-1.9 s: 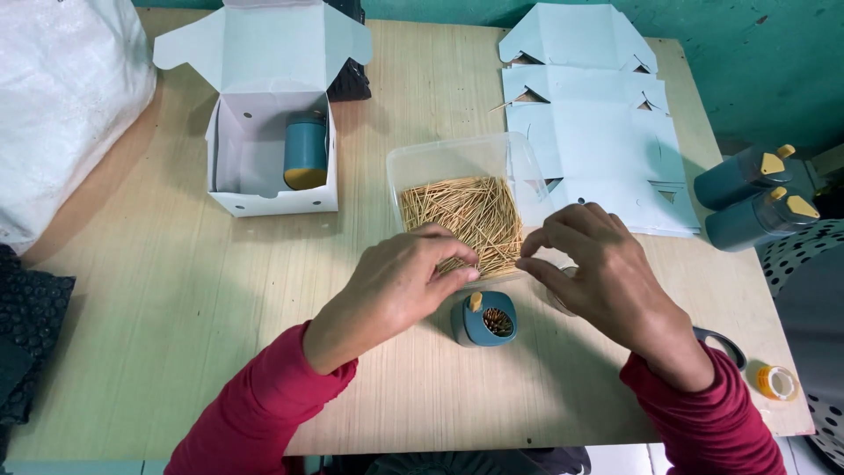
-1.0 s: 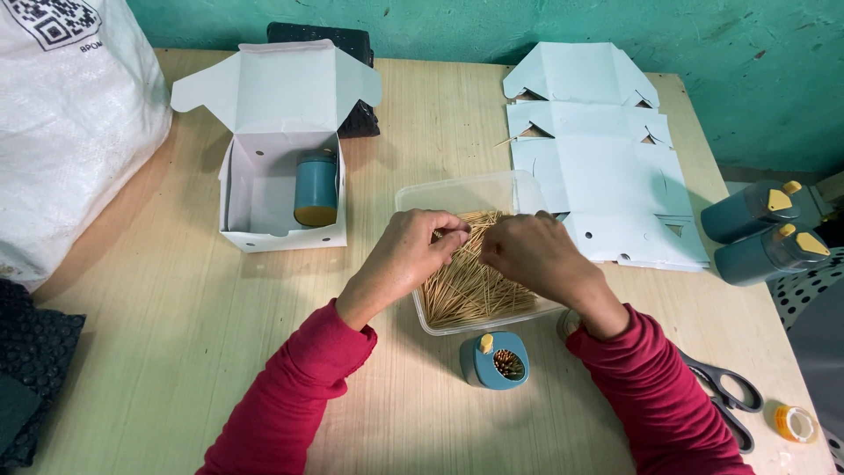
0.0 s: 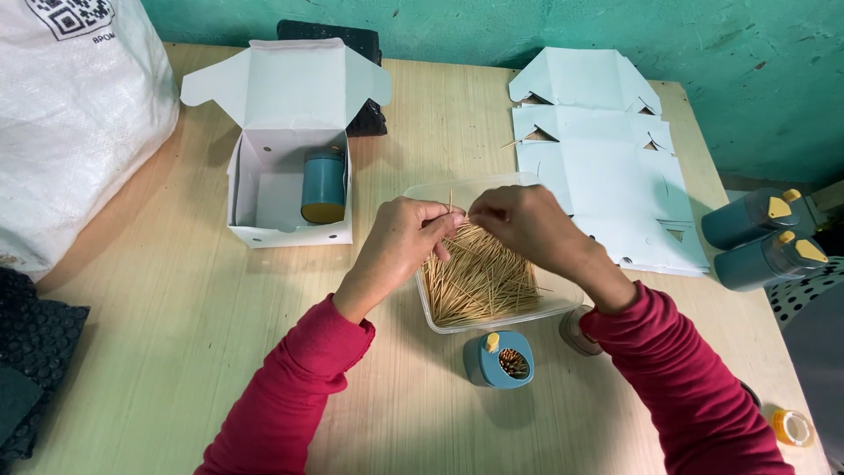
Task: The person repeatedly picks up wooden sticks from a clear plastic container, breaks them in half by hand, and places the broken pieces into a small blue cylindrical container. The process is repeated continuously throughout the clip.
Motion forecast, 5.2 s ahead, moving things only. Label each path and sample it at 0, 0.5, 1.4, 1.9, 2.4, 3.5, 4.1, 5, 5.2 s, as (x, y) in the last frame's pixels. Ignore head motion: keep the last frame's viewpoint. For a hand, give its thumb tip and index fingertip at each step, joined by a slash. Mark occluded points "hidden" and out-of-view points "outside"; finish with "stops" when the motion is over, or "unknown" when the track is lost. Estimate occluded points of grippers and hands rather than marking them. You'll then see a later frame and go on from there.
small bunch of wooden toothpicks: (451, 206) (468, 214) (459, 203) (457, 206) (450, 199) (510, 282) (536, 340) (515, 355) hidden
left hand: (456, 217)/(461, 217) (470, 229)/(475, 228) (455, 222)/(457, 215) (459, 222)/(466, 220) (445, 219)/(450, 219) (513, 290)/(506, 314) (530, 353)/(521, 355) (504, 341)/(504, 334) (504, 341)/(505, 333)
right hand: (477, 219)/(472, 219) (484, 196)/(483, 197) (484, 214)/(483, 214) (463, 202)/(465, 201) (471, 238)/(474, 244) (520, 282)/(518, 278) (553, 342)/(547, 326) (518, 350)/(530, 314) (521, 345)/(532, 311)

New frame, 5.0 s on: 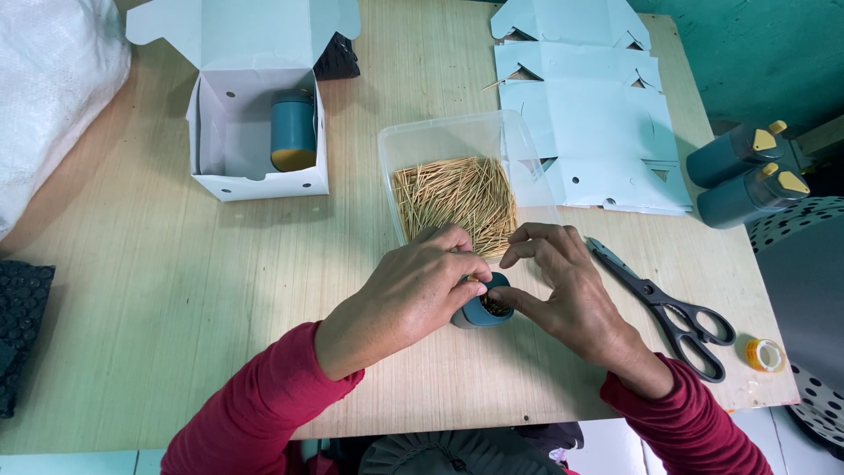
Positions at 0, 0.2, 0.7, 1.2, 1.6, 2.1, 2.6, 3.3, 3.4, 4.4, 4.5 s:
left hand: (481, 288)/(482, 281) (482, 287)/(483, 280) (474, 287)/(475, 283) (476, 285)/(476, 282) (446, 194)/(451, 195) (445, 173)/(452, 171) (458, 173)/(455, 171) (458, 171)/(455, 170) (457, 169)/(458, 171) (461, 179)/(458, 184) (456, 178)/(453, 184)
right hand: (497, 296)/(508, 260) (500, 291)/(510, 257) (494, 294)/(497, 262) (491, 301)/(491, 266) (483, 203)/(480, 200) (481, 193)/(475, 197) (481, 152)/(472, 148) (474, 216)/(470, 217) (481, 205)/(476, 209) (480, 170)/(470, 166) (469, 198)/(464, 199)

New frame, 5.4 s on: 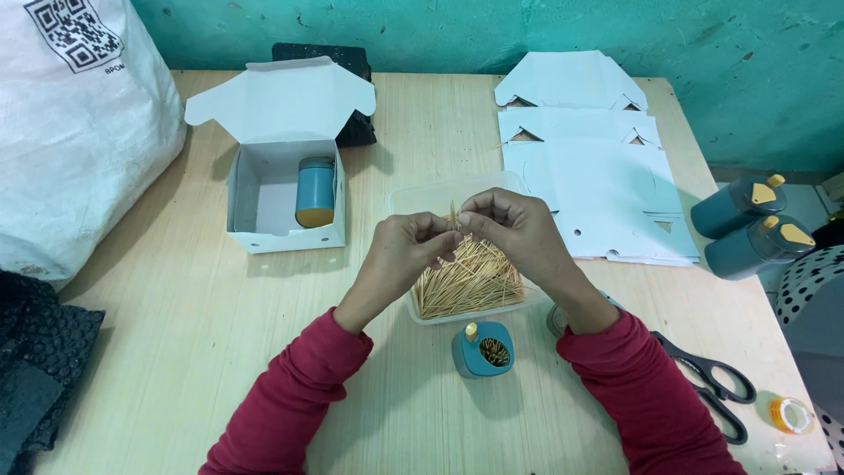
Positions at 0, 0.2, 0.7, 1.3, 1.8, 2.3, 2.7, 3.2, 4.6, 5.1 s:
small bunch of wooden toothpicks: (454, 222) (435, 215) (444, 220) (481, 295) (476, 311) (494, 333) (491, 348) (486, 348) hidden hidden
left hand: (460, 238)/(459, 235) (442, 225)/(443, 224) (450, 240)/(452, 239) (488, 306)/(488, 303) (484, 325)/(484, 322) (492, 342)/(490, 335) (473, 332)/(478, 329) (472, 333)/(475, 330) (460, 214)/(468, 210) (445, 198)/(444, 168)
right hand: (461, 217)/(458, 215) (457, 244)/(455, 240) (471, 238)/(455, 205) (479, 296)/(467, 243) (475, 311)/(464, 271) (499, 332)/(493, 323) (509, 343)/(500, 339) (502, 336)/(502, 326) (465, 251)/(466, 250) (479, 201)/(471, 198)

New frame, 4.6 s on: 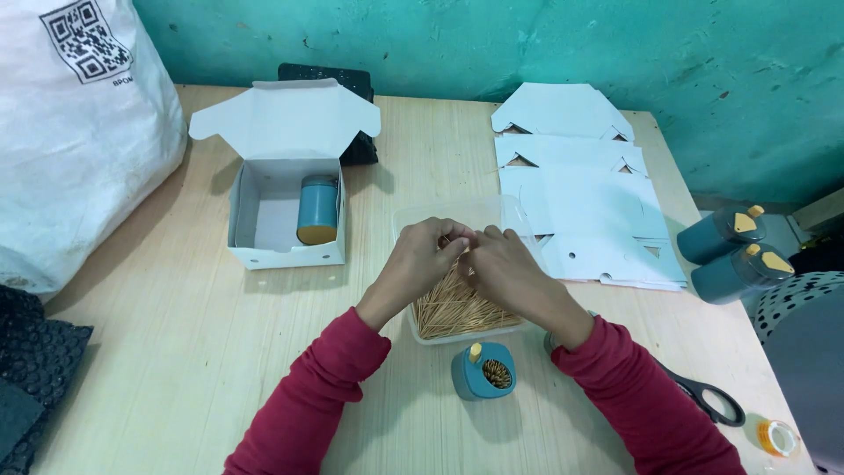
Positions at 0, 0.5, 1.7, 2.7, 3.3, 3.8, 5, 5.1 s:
small bunch of wooden toothpicks: hidden hidden (486, 239) (467, 234) (474, 232) (455, 235) (474, 229) (474, 230)
left hand: (466, 242)/(472, 238) (452, 226)/(451, 196) (476, 244)/(480, 217) (466, 237)/(468, 232) (474, 235)/(477, 231) (455, 217)/(457, 220) (475, 238)/(476, 236) (475, 239)/(475, 237)
right hand: (467, 278)/(468, 276) (485, 231)/(477, 227) (491, 235)/(488, 238) (511, 263)/(502, 254) (480, 247)/(479, 186) (483, 284)/(477, 285) (478, 229)/(476, 231) (478, 228)/(475, 229)

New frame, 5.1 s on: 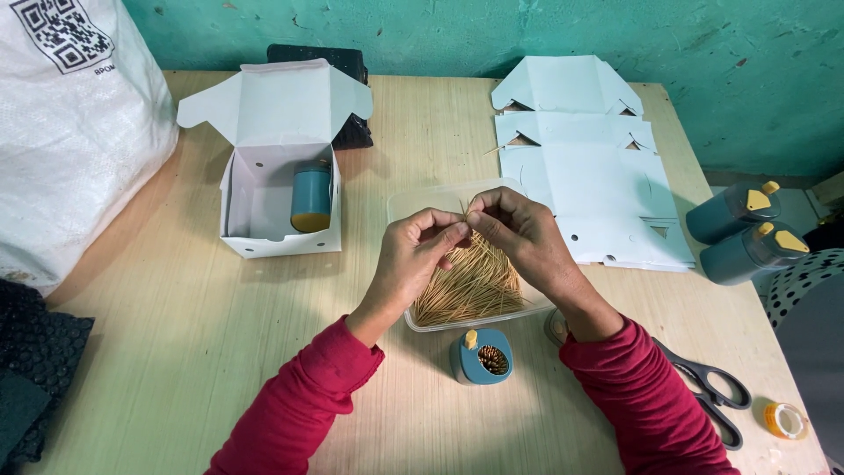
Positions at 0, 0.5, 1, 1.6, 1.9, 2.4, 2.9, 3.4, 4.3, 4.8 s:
small bunch of wooden toothpicks: (466, 218) (450, 210) (456, 210) (451, 208) (445, 205) (473, 225) (472, 229) (481, 243) (506, 317) (493, 350)
left hand: (467, 228)/(468, 226) (451, 214)/(453, 217) (456, 218)/(460, 218) (451, 216)/(457, 214) (445, 210)/(450, 207) (467, 234)/(471, 228) (468, 233)/(479, 232) (478, 250)/(488, 247) (513, 321)/(504, 321) (501, 346)/(492, 344)
right hand: (469, 217)/(467, 217) (485, 258)/(480, 261) (500, 232)/(495, 226) (480, 268)/(478, 270) (493, 244)/(486, 238) (467, 247)/(464, 207) (472, 250)/(462, 211) (480, 241)/(479, 191) (525, 304)/(520, 295) (490, 330)/(501, 337)

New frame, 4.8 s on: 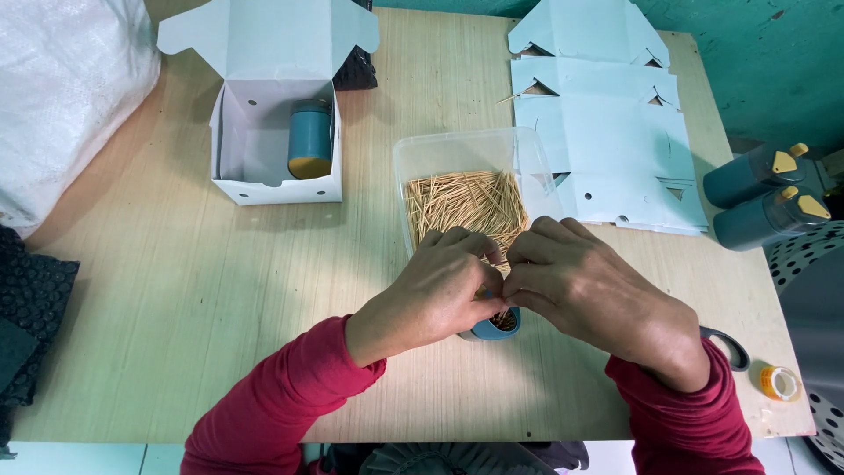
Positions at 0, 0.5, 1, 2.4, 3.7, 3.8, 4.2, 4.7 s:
left hand: (510, 305)/(500, 304) (482, 294)/(479, 293) (484, 294)/(478, 290) (476, 211)/(484, 207) (478, 185)/(483, 177) (475, 182)/(480, 175) (479, 185)/(482, 178) (478, 186)/(479, 183)
right hand: (502, 288)/(513, 296) (504, 315)/(511, 314) (500, 313)/(515, 307) (506, 226)/(502, 226) (487, 235)/(486, 234) (493, 217)/(486, 218) (500, 202)/(490, 203) (496, 204)/(489, 197)

